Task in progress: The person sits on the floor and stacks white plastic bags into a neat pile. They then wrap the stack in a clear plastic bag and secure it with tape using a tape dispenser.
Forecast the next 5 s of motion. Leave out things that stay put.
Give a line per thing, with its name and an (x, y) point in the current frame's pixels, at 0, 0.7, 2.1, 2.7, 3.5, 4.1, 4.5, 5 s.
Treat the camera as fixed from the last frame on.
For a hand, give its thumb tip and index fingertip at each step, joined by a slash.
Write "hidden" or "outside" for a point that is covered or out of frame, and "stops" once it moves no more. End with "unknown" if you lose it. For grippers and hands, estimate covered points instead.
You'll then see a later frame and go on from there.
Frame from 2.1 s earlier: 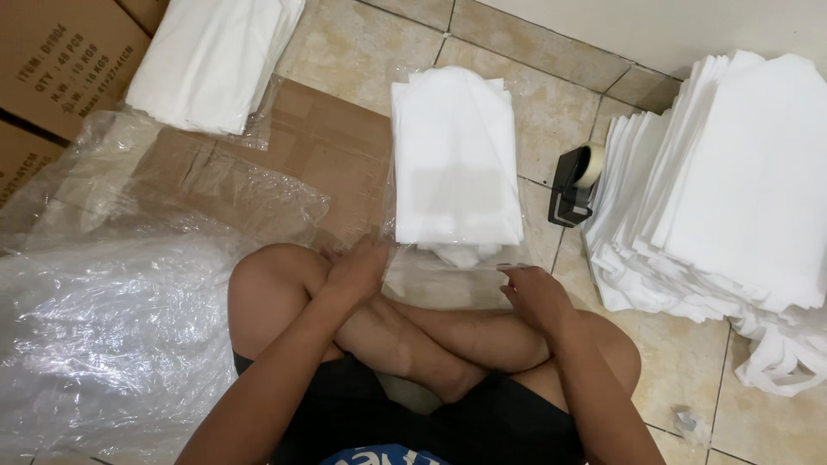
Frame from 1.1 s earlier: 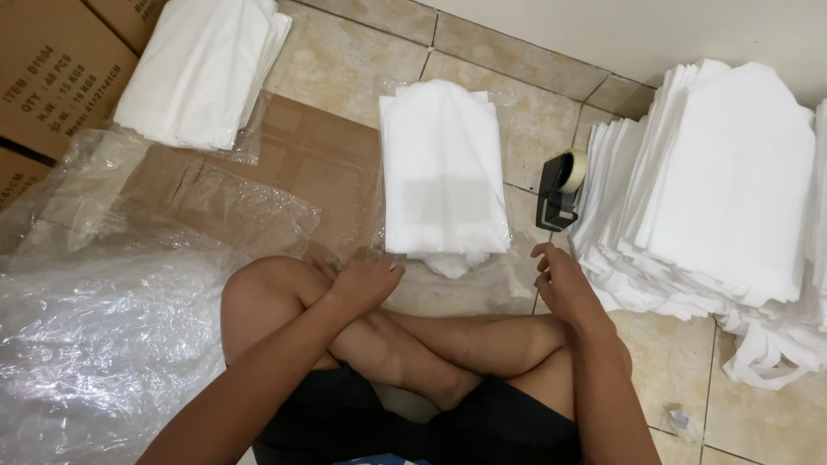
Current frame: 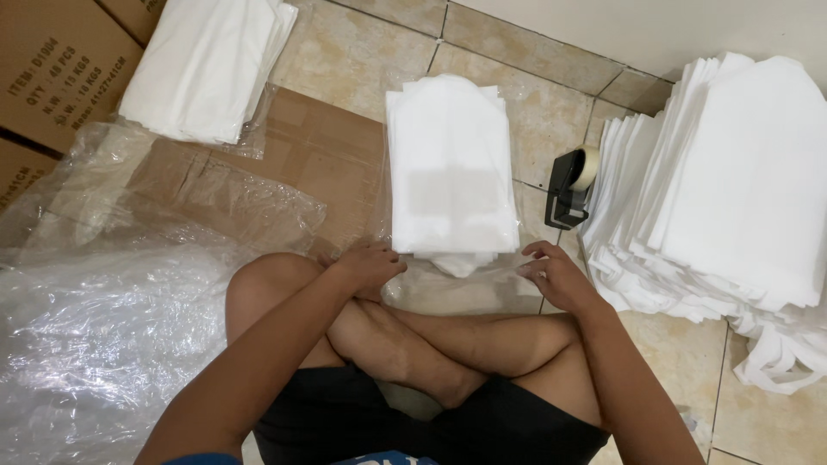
left hand: (376, 299)/(402, 271) (408, 281)/(409, 277) (418, 241)/(426, 237) (423, 240)/(429, 245) (411, 219)/(414, 223) (409, 213)/(410, 217) (406, 217)/(407, 219) (400, 217)/(412, 223)
right hand: (522, 274)/(518, 272) (535, 225)/(522, 222) (554, 198)/(545, 208) (549, 215)/(552, 197) (525, 227)/(529, 234) (527, 208)/(525, 217) (519, 211)/(516, 210) (528, 222)/(520, 227)

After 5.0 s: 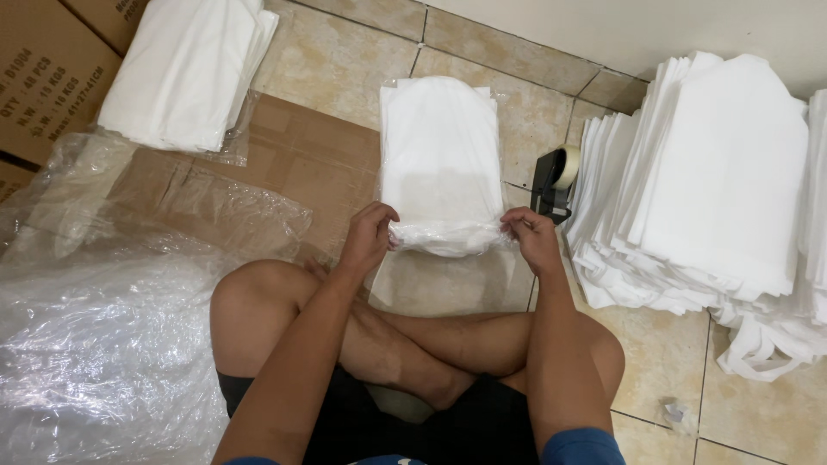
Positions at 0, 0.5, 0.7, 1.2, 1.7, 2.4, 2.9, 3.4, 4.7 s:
left hand: (385, 217)/(397, 223) (383, 217)/(396, 218) (384, 217)/(395, 216) (393, 224)/(395, 213) (394, 225)/(398, 219) (385, 216)/(390, 210) (388, 214)/(392, 207) (389, 217)/(392, 209) (384, 209)/(383, 188)
right hand: (512, 218)/(505, 223) (501, 242)/(506, 216) (485, 263)/(488, 234) (489, 235)/(491, 234) (487, 225)/(489, 224) (486, 226)/(487, 229) (485, 224)/(486, 224) (486, 222)/(499, 226) (406, 199)/(408, 188)

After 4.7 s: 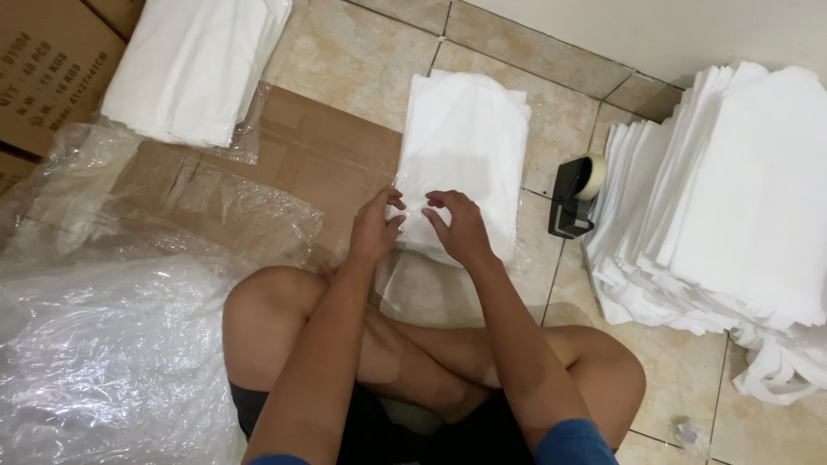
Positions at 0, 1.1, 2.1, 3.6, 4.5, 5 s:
left hand: (401, 218)/(401, 196) (378, 207)/(374, 205) (375, 213)/(379, 213) (366, 217)/(369, 214) (366, 215)/(367, 212) (389, 210)/(367, 211)
right hand: (425, 210)/(428, 199) (397, 209)/(397, 207) (393, 199)/(406, 198) (385, 216)/(410, 196) (407, 197)/(414, 192) (521, 229)/(524, 234)

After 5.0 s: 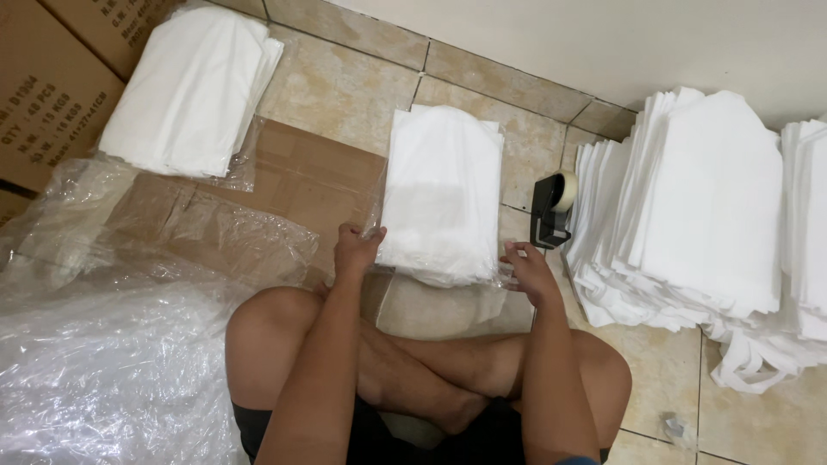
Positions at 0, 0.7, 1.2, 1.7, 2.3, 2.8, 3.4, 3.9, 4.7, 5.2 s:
stack of white bags in clear plastic wrap: (442, 194) (442, 194) (442, 195) (442, 195) (443, 195) (461, 219) (447, 233) (439, 223) stops
left hand: (381, 230)/(360, 233) (377, 236)/(362, 233) (378, 236)/(365, 233) (381, 237)/(367, 234) (380, 235)/(363, 233) (389, 220)/(385, 192) (389, 159)/(376, 159) (400, 207)/(381, 182) (439, 223)/(432, 194) (438, 225)/(430, 198)
right hand: (505, 241)/(508, 247) (474, 251)/(503, 239) (479, 249)/(504, 238) (479, 248)/(501, 238) (478, 248)/(501, 238) (559, 262)/(535, 234) (514, 178)/(534, 171) (453, 225)/(481, 202) (445, 228)/(474, 200) (447, 230)/(473, 204)

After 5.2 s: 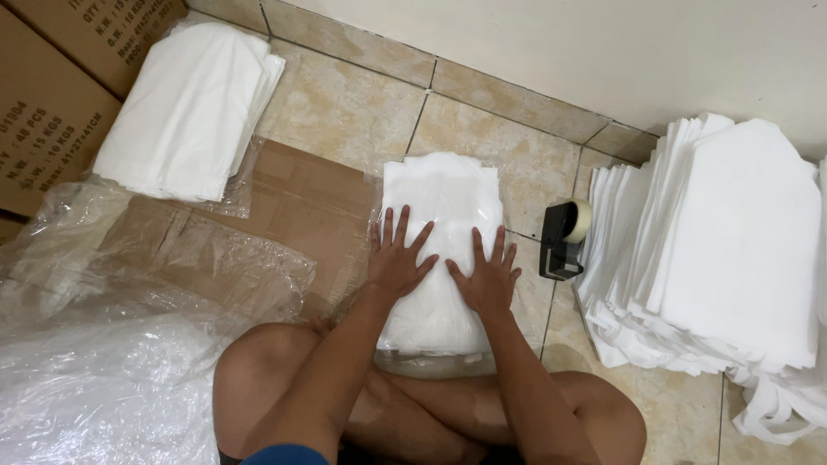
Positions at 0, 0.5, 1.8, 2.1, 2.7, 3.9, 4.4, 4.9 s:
stack of white bags in clear plastic wrap: (438, 253) (437, 254) (441, 249) (437, 252) (396, 183) (185, 101) stops
left hand: (438, 255)/(431, 224) (438, 255)/(431, 224) (397, 244)/(367, 225) (388, 240)/(372, 224) (281, 180)/(269, 166) (247, 209)/(231, 182) (306, 185)/(279, 152) (578, 273)/(574, 234)
right hand: (447, 259)/(476, 230) (447, 260)/(477, 230) (484, 262)/(510, 260) (465, 273)/(477, 260) (405, 205)/(419, 185) (238, 198)/(273, 170) (291, 189)/(321, 156) (582, 286)/(597, 261)

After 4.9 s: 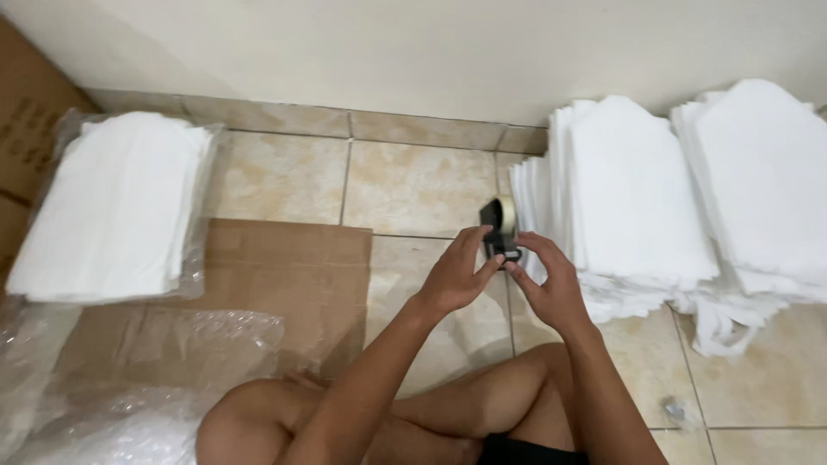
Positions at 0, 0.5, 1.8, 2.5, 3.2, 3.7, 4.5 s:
white tote bag with handles: (637, 191) (637, 191) (602, 195) (399, 214) (400, 246) (401, 239) (403, 240)
left hand: (498, 255)/(489, 225) (587, 285)/(593, 256) (581, 218)/(618, 200) (360, 247)/(352, 216) (351, 276)/(354, 257) (368, 293)/(364, 270) (378, 306)/(376, 288)
right hand: (507, 266)/(512, 242) (598, 278)/(607, 249) (715, 312)/(731, 302) (515, 308)/(462, 277) (424, 299)/(457, 295) (432, 322)/(449, 308) (442, 312)/(454, 295)

